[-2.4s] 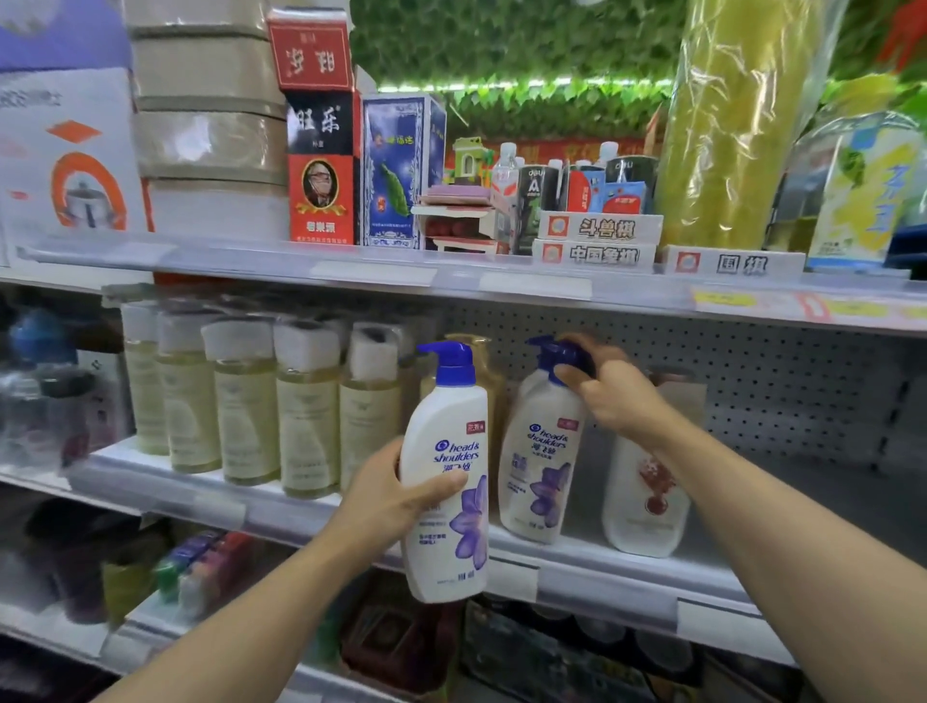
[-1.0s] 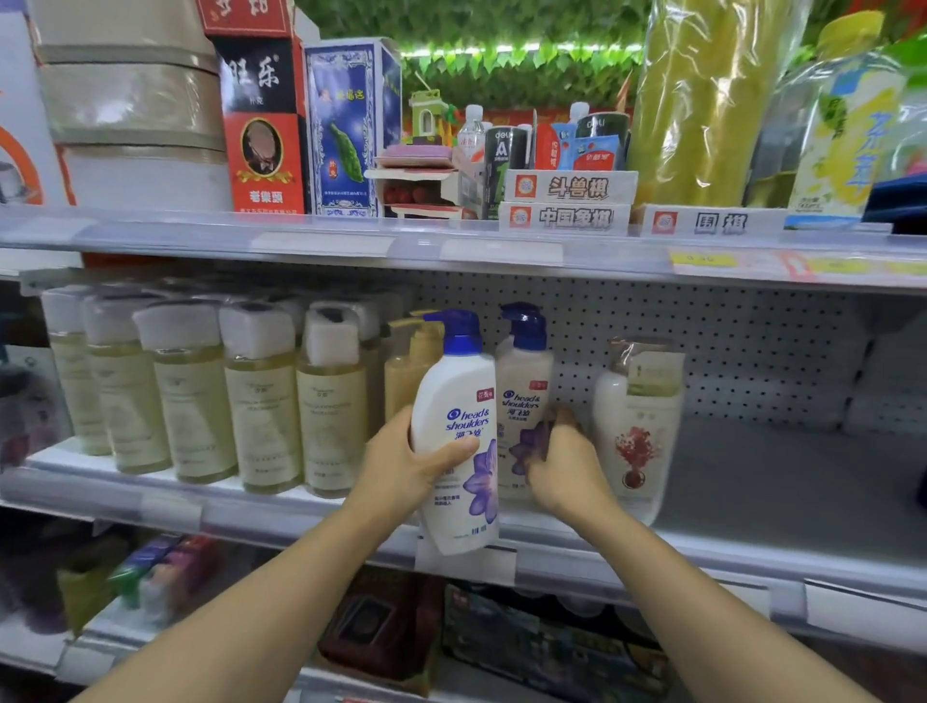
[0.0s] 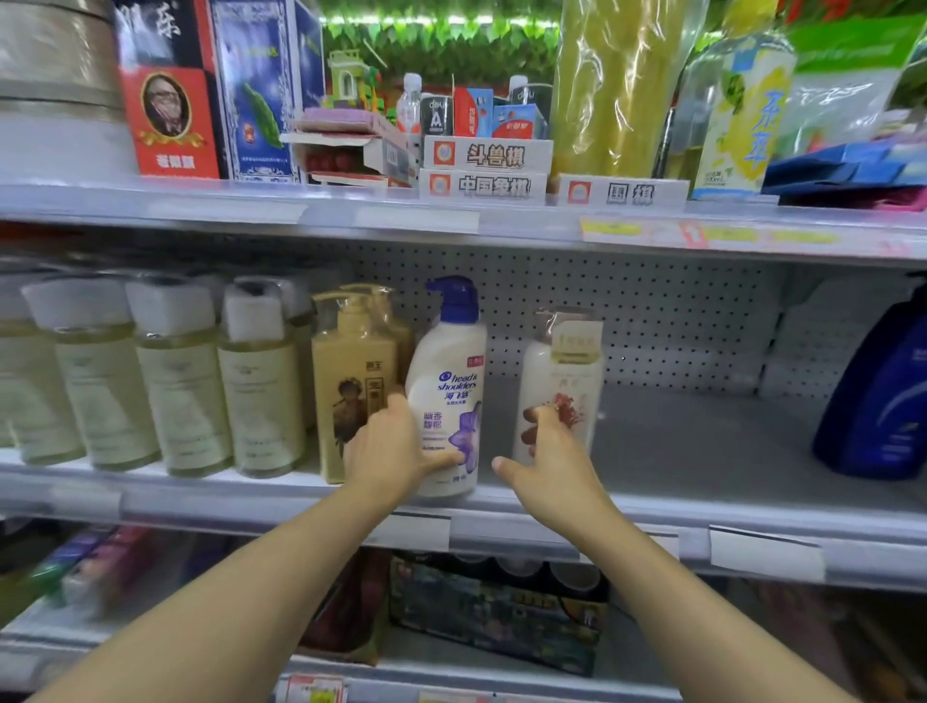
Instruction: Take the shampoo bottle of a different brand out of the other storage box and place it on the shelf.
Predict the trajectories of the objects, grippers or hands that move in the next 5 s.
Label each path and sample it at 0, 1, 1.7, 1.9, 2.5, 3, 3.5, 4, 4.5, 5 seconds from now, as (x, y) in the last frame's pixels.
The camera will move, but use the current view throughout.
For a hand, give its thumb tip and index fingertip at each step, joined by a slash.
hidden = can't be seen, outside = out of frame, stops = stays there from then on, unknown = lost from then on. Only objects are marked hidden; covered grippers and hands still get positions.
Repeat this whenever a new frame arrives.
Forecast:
left hand: (466, 448)/(406, 418) (437, 468)/(406, 425) (372, 642)/(335, 578) outside/(296, 682) outside outside outside outside outside outside
right hand: (492, 451)/(524, 404) (501, 494)/(530, 432) (429, 668)/(425, 575) outside/(397, 652) outside outside outside outside outside outside

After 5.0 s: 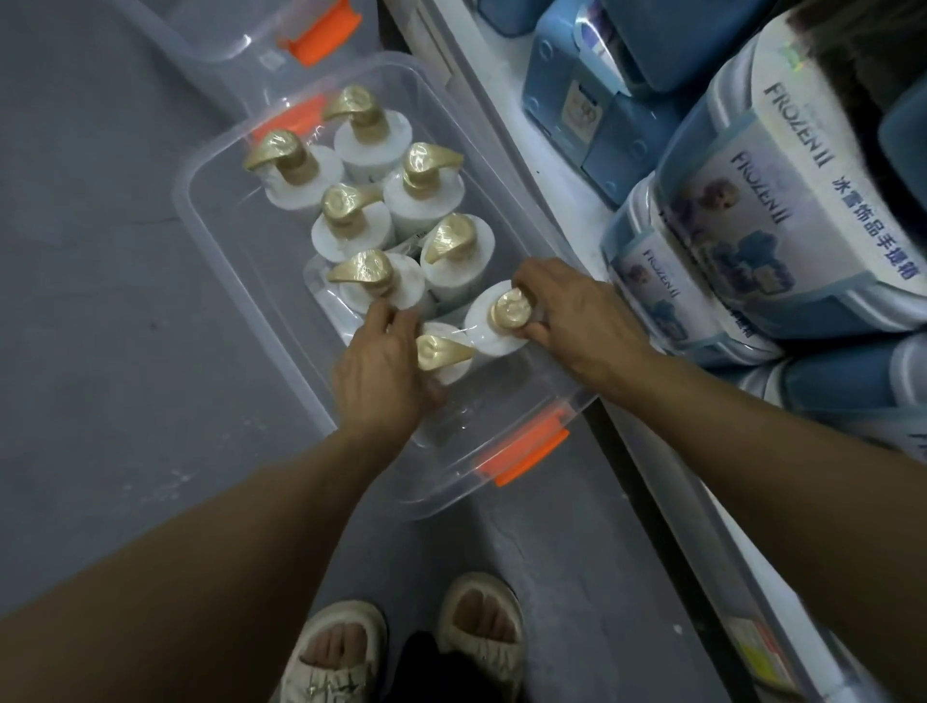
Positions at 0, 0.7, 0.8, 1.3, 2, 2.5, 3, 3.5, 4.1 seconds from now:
wrapped twin pack of white gold-pump bottles: (471, 336) (472, 343) (463, 351) (453, 352) (409, 293) hidden hidden hidden hidden
left hand: (442, 387)/(417, 331) (442, 384)/(420, 324) (428, 395)/(409, 331) (430, 389)/(396, 324) (321, 195)/(303, 172) unknown
right hand: (510, 320)/(518, 289) (513, 373)/(517, 278) (508, 377)/(506, 290) (481, 382)/(477, 306) (479, 194)/(478, 159) unknown

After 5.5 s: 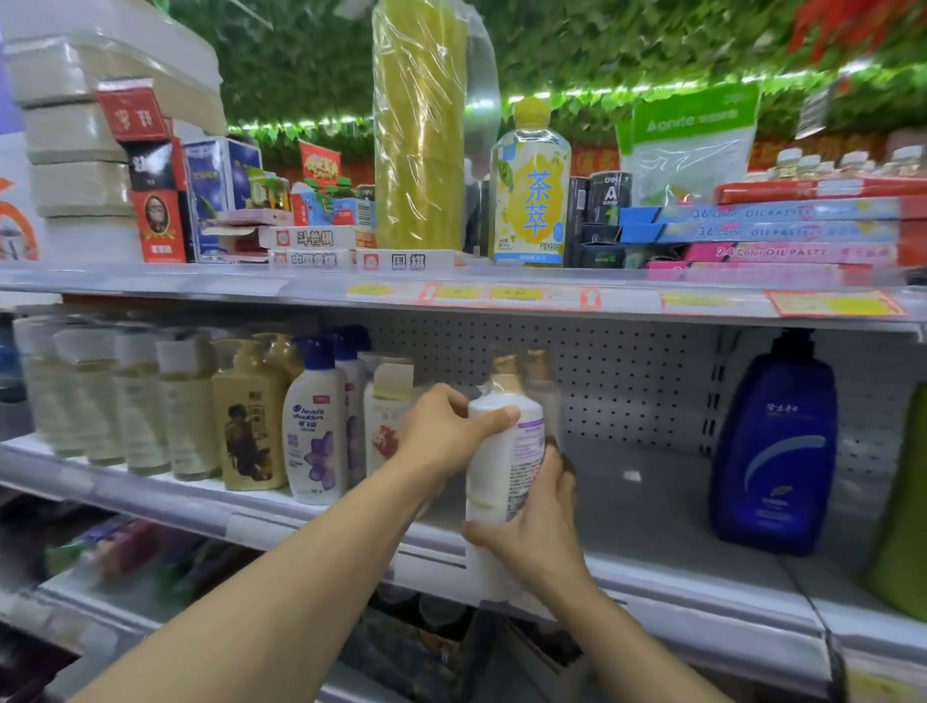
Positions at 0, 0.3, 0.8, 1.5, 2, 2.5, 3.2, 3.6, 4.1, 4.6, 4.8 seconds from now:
wrapped twin pack of white gold-pump bottles: (513, 467) (550, 477) (586, 469) (555, 456) (539, 448) (512, 449) (507, 431) (503, 427) (512, 421) stops
left hand: (518, 408)/(477, 409) (546, 408)/(522, 416) (539, 444)/(511, 425) (540, 458)/(516, 423) (520, 483)/(486, 449) (494, 484)/(463, 465) (498, 458)/(461, 449) (494, 448)/(453, 439) (487, 506)/(460, 488) (364, 629)/(335, 564) outside/(245, 681)
right hand: (460, 529)/(541, 433) (520, 502)/(557, 447) (612, 507)/(614, 463) (588, 486)/(595, 436) (561, 474)/(594, 461) (537, 476)/(571, 462) (550, 467)/(564, 441) (547, 462)/(561, 434) (538, 499)/(557, 455) (423, 618)/(447, 529) outside/(379, 630)

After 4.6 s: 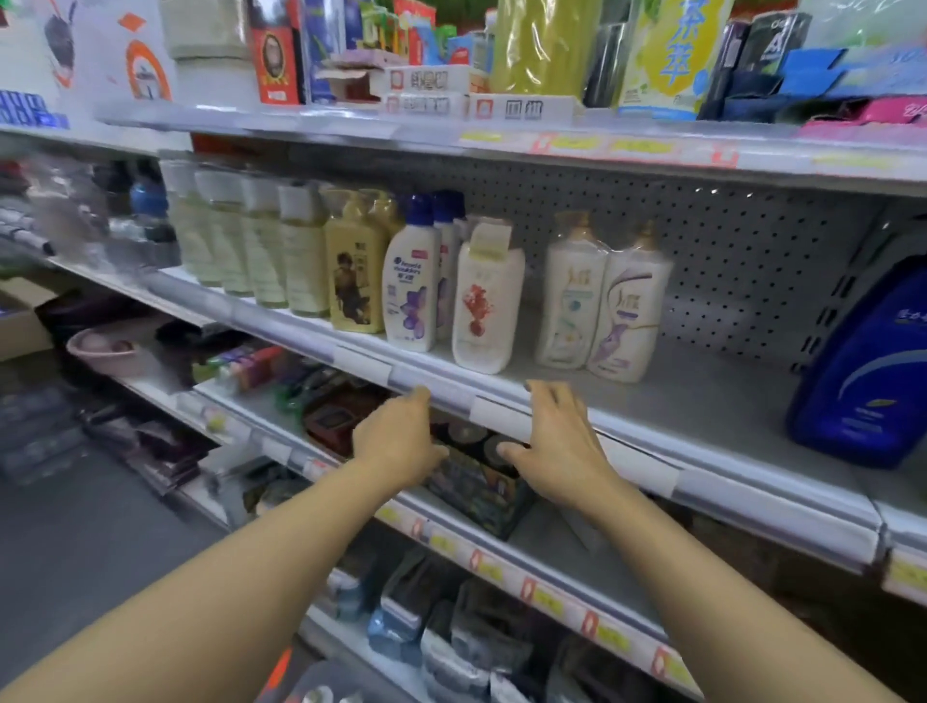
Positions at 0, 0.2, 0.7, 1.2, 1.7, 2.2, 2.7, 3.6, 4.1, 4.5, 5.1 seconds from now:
wrapped twin pack of white gold-pump bottles: hidden outside outside outside outside outside outside outside outside outside (312, 618)
left hand: (446, 439)/(425, 389) (378, 501)/(355, 457) (269, 649)/(249, 606) outside outside outside outside outside outside (337, 702)/(324, 694) (300, 569)/(284, 570)
right hand: (498, 437)/(525, 376) (428, 505)/(458, 443) (346, 635)/(370, 570) (360, 696)/(361, 651) outside outside outside outside outside (363, 690)/(372, 670) (337, 564)/(353, 551)

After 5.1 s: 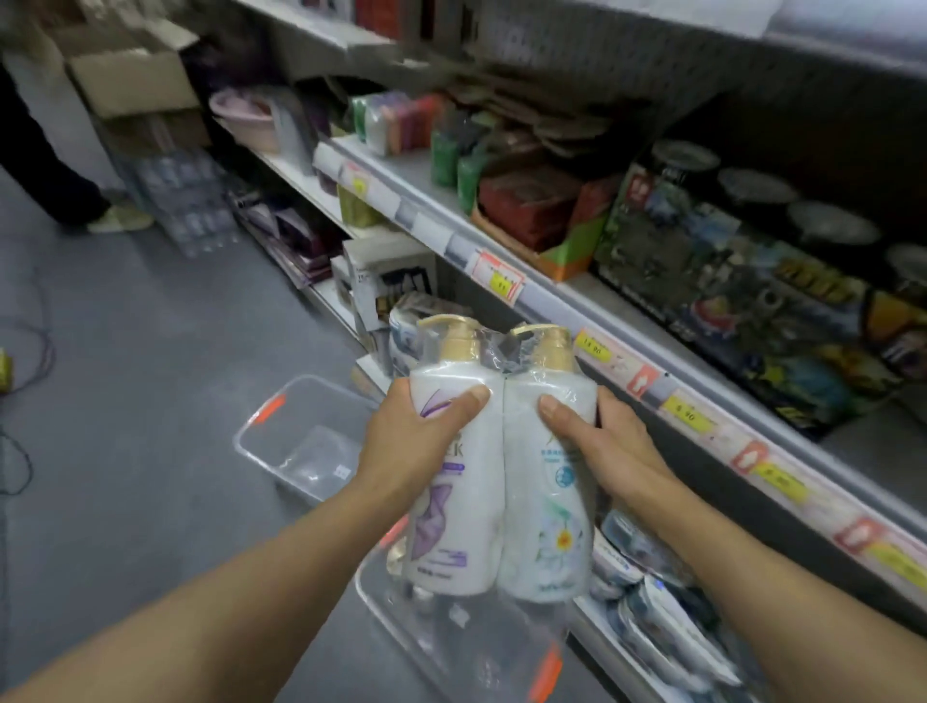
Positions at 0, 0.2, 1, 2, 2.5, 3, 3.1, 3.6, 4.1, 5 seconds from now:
wrapped twin pack of white gold-pump bottles: (501, 467) (527, 423) outside outside outside outside outside outside outside outside
left hand: (483, 387)/(450, 383) (515, 301)/(471, 316) unknown
right hand: (540, 396)/(552, 385) (588, 323)/(594, 329) unknown

